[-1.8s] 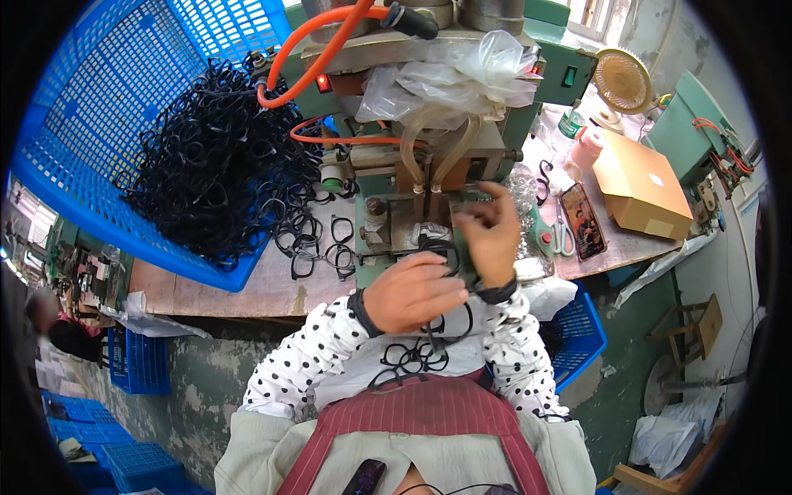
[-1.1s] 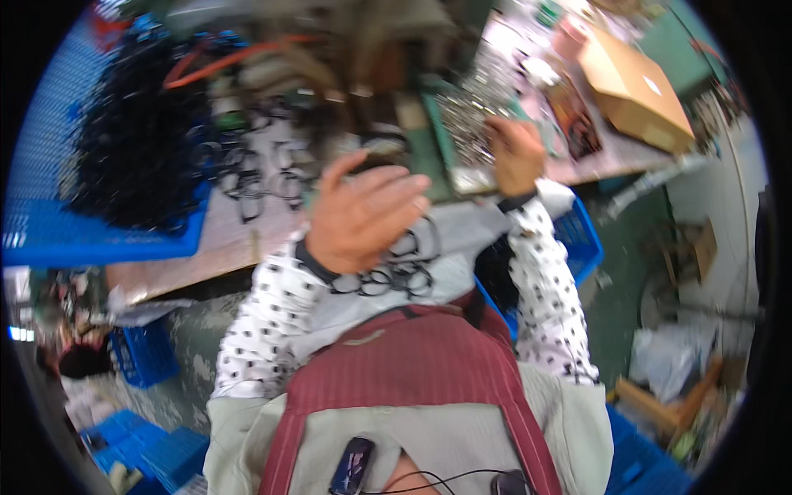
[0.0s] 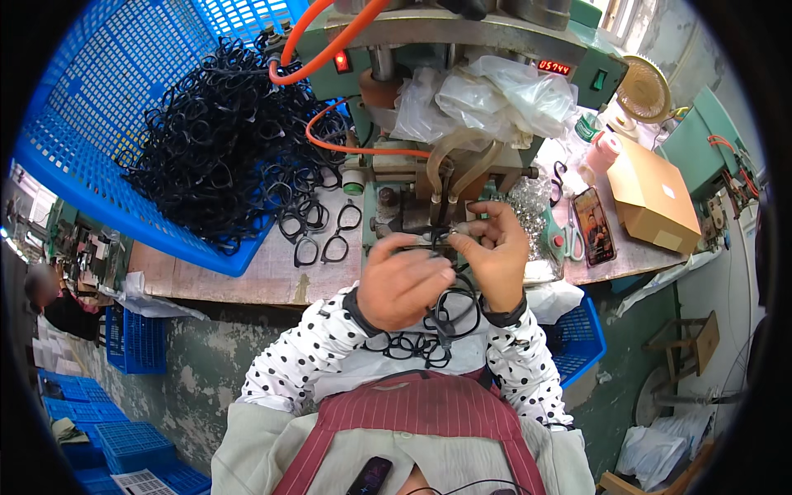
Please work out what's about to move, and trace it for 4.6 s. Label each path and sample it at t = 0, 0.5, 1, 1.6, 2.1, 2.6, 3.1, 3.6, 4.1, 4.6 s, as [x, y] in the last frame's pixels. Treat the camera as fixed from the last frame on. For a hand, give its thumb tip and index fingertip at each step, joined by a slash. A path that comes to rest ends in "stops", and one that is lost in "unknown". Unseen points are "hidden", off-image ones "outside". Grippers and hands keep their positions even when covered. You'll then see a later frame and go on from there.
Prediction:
black eyeglass frame: [423, 251] [449, 294] [452, 284] [454, 288] [454, 288] [454, 288] hidden hidden hidden hidden
black eyeglass frame: hidden hidden hidden [293, 199] [329, 207] [430, 239] [460, 284] [461, 279] [450, 277] [450, 277]
black eyeglass frame: [312, 235] [312, 235] [312, 235] [312, 235] [312, 235] [312, 235] [312, 235] [312, 235] [320, 232] [319, 218]
left hand: [430, 285]/[453, 271] [444, 315]/[467, 303] [446, 300]/[475, 284] [300, 205]/[283, 199] [323, 217]/[305, 197] [450, 288]/[468, 269] [451, 303]/[477, 289] [450, 299]/[476, 286] [317, 227]/[301, 221] [315, 218]/[310, 217]
right hand: [453, 237]/[468, 208] [439, 219]/[469, 186] [513, 239]/[519, 230] [532, 228]/[534, 225] [511, 224]/[513, 216] [456, 228]/[469, 203] [476, 213]/[497, 184] [526, 235]/[532, 236] [534, 230]/[536, 229] [527, 230]/[529, 229]

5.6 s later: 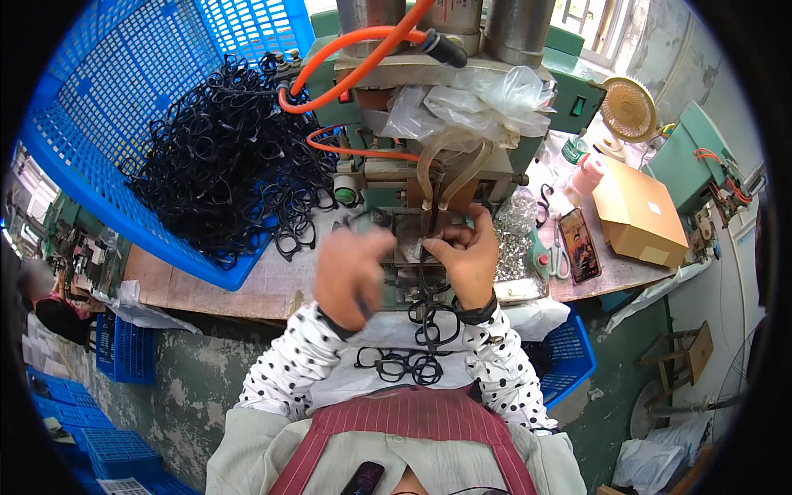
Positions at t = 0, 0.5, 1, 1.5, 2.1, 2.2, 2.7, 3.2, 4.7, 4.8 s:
black eyeglass frame: [368, 235] [446, 296] [444, 294] [442, 296] [442, 296] [442, 296] [442, 296] hidden hidden hidden
black eyeglass frame: hidden hidden hidden hidden [323, 224] [321, 223] [389, 255] [442, 299] [445, 309] [445, 309]
left hand: [389, 243]/[391, 227] [435, 307]/[458, 296] [444, 315]/[460, 296] [314, 223]/[315, 217] [330, 227]/[329, 224] [321, 218]/[329, 220] [407, 294]/[415, 280] [435, 306]/[459, 293] [430, 297]/[449, 285] [438, 305]/[457, 290]
right hand: [429, 241]/[455, 207] [503, 230]/[520, 211] [513, 248]/[517, 248] [519, 246]/[520, 243] [479, 248]/[480, 235] [467, 252]/[465, 238] [428, 237]/[456, 215] [502, 255]/[508, 247] [460, 251]/[456, 237] [450, 251]/[448, 235]

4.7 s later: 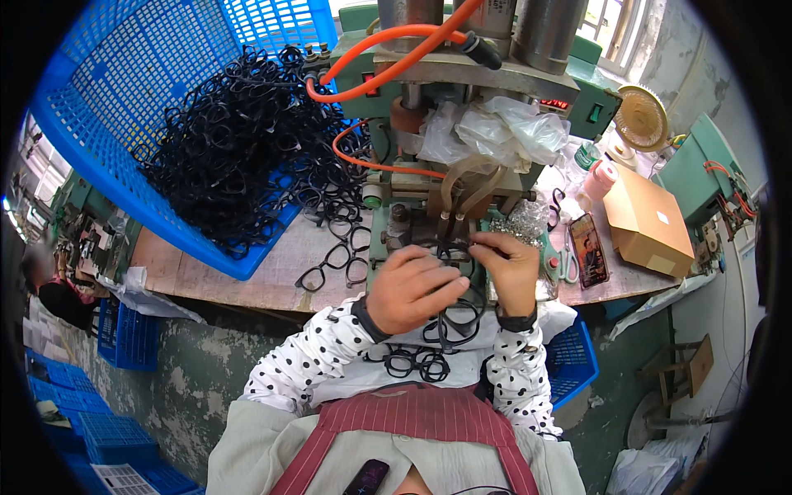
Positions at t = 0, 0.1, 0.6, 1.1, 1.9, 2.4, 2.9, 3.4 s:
black eyeglass frame: [431, 254] [435, 254] [432, 305] [448, 294] [458, 294] stops
black eyeglass frame: hidden hidden hidden hidden hidden [322, 211] [330, 218] [368, 249]
left hand: [446, 294]/[466, 282] [453, 302]/[473, 288] [436, 313]/[449, 300] [439, 298]/[460, 284] [401, 260]/[402, 238] [333, 208]/[320, 206] [334, 212]/[330, 201] [362, 241]/[363, 224]
right hand: [476, 250]/[473, 236] [466, 249]/[465, 234] [447, 232]/[470, 213] [460, 235]/[483, 211] [531, 249]/[531, 246] [527, 250]/[530, 247] [484, 250]/[483, 240] [463, 236]/[466, 227]

